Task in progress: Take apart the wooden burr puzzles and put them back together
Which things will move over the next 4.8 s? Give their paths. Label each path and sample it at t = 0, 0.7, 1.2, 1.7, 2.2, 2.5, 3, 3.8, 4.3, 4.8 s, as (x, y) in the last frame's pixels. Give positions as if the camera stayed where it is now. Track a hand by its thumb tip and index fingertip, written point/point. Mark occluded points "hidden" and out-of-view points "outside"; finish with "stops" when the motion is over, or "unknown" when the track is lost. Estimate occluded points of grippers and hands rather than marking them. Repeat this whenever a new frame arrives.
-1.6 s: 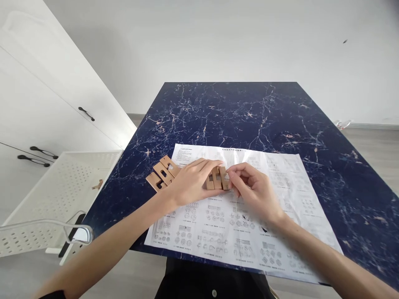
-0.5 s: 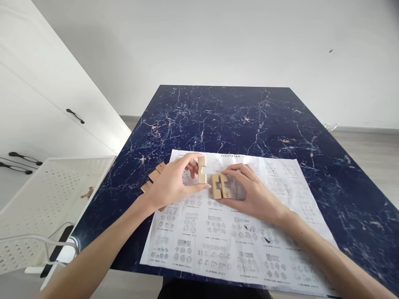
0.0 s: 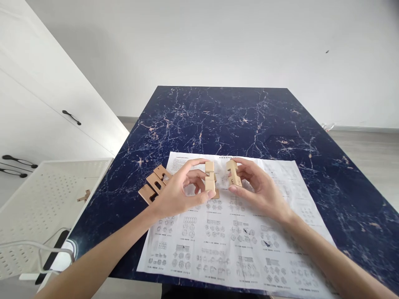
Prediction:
light notched wooden block marked 2: (210, 178) (204, 171) (201, 177) hidden hidden hidden hidden (204, 171) stops
light notched wooden block marked 1: (216, 193) (216, 193) (216, 193) (217, 190) (201, 177) (199, 180) (207, 178) (222, 198) (208, 192) (216, 195)
light notched wooden block marked 3: (234, 174) (238, 173) (237, 170) (235, 171) (234, 173) (234, 174) (236, 172) (248, 178) (243, 177) (226, 180)
left hand: (215, 193)/(211, 165) (210, 183)/(202, 160) (207, 187)/(201, 167) (223, 207)/(221, 183) (189, 163)/(217, 181) (194, 162)/(215, 182) (218, 191)/(228, 179) (224, 196)/(219, 203) (215, 180)/(220, 189) (227, 200)/(232, 191)
right hand: (228, 186)/(230, 162) (232, 179)/(233, 160) (231, 178)/(232, 160) (229, 180)/(229, 161) (228, 180)/(228, 162) (228, 182)/(228, 161) (240, 172)/(228, 159) (255, 160)/(242, 176) (247, 167)/(234, 178) (238, 179)/(228, 182)

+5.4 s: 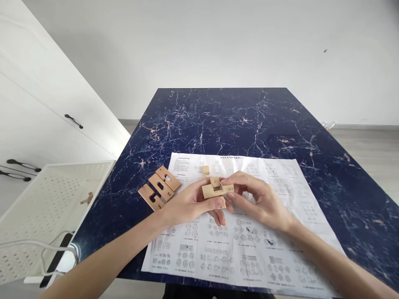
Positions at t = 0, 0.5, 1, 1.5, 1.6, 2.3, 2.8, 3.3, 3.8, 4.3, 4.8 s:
light notched wooden block marked 2: (206, 171) (206, 171) (206, 171) (206, 171) (206, 171) (206, 171) (206, 171) (206, 171) (213, 174) (220, 178) (227, 181)
light notched wooden block marked 1: (216, 183) (219, 196) (218, 202) (218, 208) (219, 207) (223, 199) (222, 200) (217, 190) (208, 175) (214, 183) (213, 181)
light notched wooden block marked 3: (218, 190) (219, 190) (220, 192) (221, 198) (221, 197) (221, 191) (220, 191) (215, 181) (208, 177) (211, 177) (210, 173)
left hand: (229, 201)/(232, 191) (225, 194)/(230, 181) (221, 188)/(220, 189) (221, 194)/(217, 199) (222, 194)/(220, 196) (236, 223)/(224, 197) (235, 222)/(225, 194) (230, 205)/(219, 178) (219, 182)/(214, 176) (228, 196)/(216, 172) (226, 194)/(213, 167)
right hand: (229, 194)/(219, 184) (228, 194)/(221, 187) (226, 199)/(226, 192) (226, 204)/(224, 197) (226, 201)/(225, 196) (230, 193)/(229, 195) (228, 193)/(229, 195) (232, 184)/(228, 185) (220, 196)/(217, 184) (224, 192)/(221, 188) (232, 185)/(225, 179)

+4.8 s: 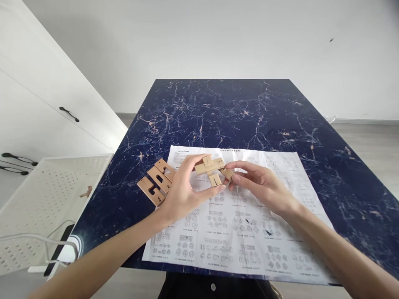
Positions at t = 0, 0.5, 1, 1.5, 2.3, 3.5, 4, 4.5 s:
light notched wooden block marked 2: (227, 174) (227, 182) (228, 184) (225, 182) (225, 187) (223, 186) (222, 191) (224, 185)
light notched wooden block marked 1: (213, 174) (216, 181) (219, 184) (217, 185) (218, 188) (218, 188) (220, 189) (223, 193)
light notched wooden block marked 3: (209, 166) (214, 173) (217, 176) (215, 178) (217, 181) (216, 181) (220, 183) (220, 182)
left hand: (226, 187)/(213, 160) (221, 193)/(219, 165) (224, 196)/(221, 168) (225, 197)/(221, 171) (223, 199)/(224, 173) (223, 200)/(223, 173) (228, 203)/(226, 175) (234, 211)/(229, 176)
right hand: (232, 178)/(225, 172) (232, 182)/(230, 181) (234, 183)/(229, 174) (231, 178)/(226, 178) (229, 184)/(231, 178) (229, 185)/(227, 179) (226, 190)/(225, 181) (230, 185)/(227, 182)

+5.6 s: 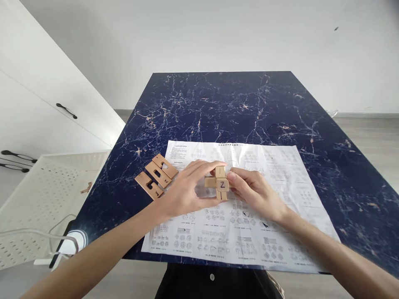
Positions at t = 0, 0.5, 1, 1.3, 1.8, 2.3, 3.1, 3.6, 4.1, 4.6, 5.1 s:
light notched wooden block marked 2: (223, 184) (233, 159) (299, 152) (302, 153) (305, 154) stops
light notched wooden block marked 1: (221, 189) (235, 163) (299, 154) (302, 155) stops
light notched wooden block marked 3: (218, 183) (230, 158) (296, 151) (301, 152) (306, 155) stops
flat slotted wooden piece marked 3: (149, 186) (149, 186) (149, 191) (153, 192) (156, 189) (180, 191) (213, 180) (205, 172) (204, 167) (203, 164) (201, 166)
flat slotted wooden piece marked 2: (158, 175) (158, 175) (157, 177) (159, 178) (161, 176) (185, 177) (220, 172) (219, 174) (217, 172) (217, 171) (217, 161)
flat slotted wooden piece marked 1: (165, 166) (165, 166) (165, 168) (165, 168) (167, 166) (194, 170) (231, 173) stops
left hand: (225, 201)/(228, 165) (221, 188)/(218, 154) (169, 191)/(156, 159) (170, 192)/(154, 158) (174, 189)/(160, 155) (196, 191)/(188, 159) (229, 196)/(223, 154) (219, 191)/(210, 155) (215, 183)/(205, 155) (212, 180)/(205, 151) (209, 179)/(209, 155)
right hand: (225, 173)/(238, 194) (242, 155)/(255, 176) (307, 153)/(329, 171) (310, 153)/(326, 174) (297, 204)/(309, 223) (277, 222)/(281, 235) (281, 215)/(286, 233) (246, 193)/(248, 196) (223, 184)/(226, 177) (218, 172)/(221, 170) (217, 161)/(230, 171)

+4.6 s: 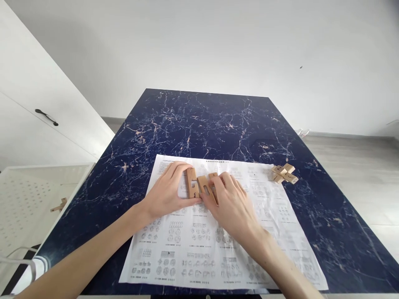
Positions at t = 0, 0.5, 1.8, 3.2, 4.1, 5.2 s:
flat slotted wooden piece marked 3: (192, 184) (190, 186) (201, 171) (195, 174) (197, 176) (195, 178)
flat slotted wooden piece marked 2: (206, 189) (206, 179) (219, 162) (208, 168) (211, 170) (203, 176)
left hand: (201, 199)/(195, 170) (198, 199)/(198, 174) (191, 173)/(190, 187) (190, 175)/(190, 189) (190, 174)/(188, 191) (193, 176)/(186, 194)
right hand: (207, 191)/(210, 189) (206, 179)/(218, 190) (222, 161)/(215, 167) (208, 176)/(202, 154) (207, 178)/(203, 154) (200, 182)/(194, 162)

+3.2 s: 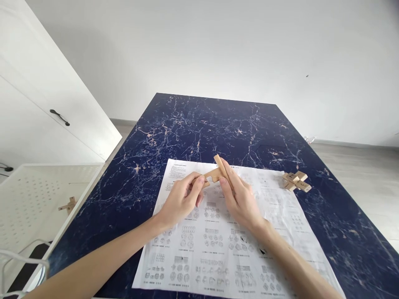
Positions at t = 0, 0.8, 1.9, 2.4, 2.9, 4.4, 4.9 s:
flat slotted wooden piece marked 3: (211, 177) (212, 179) (211, 181) (211, 182) (209, 178) (198, 167) (200, 167)
flat slotted wooden piece marked 2: (223, 171) (226, 174) (217, 180) (216, 179) (209, 177) (198, 163) (199, 166)
left hand: (206, 178)/(204, 192) (207, 177)/(203, 194) (209, 179)/(201, 196) (210, 180)/(204, 198) (207, 177)/(201, 194) (198, 166)/(200, 178) (200, 168)/(202, 181)
right hand: (222, 180)/(217, 157) (223, 181)/(218, 157) (215, 185)/(209, 165) (217, 185)/(208, 168) (215, 189)/(209, 168) (225, 169)/(221, 171) (227, 172)/(225, 164)

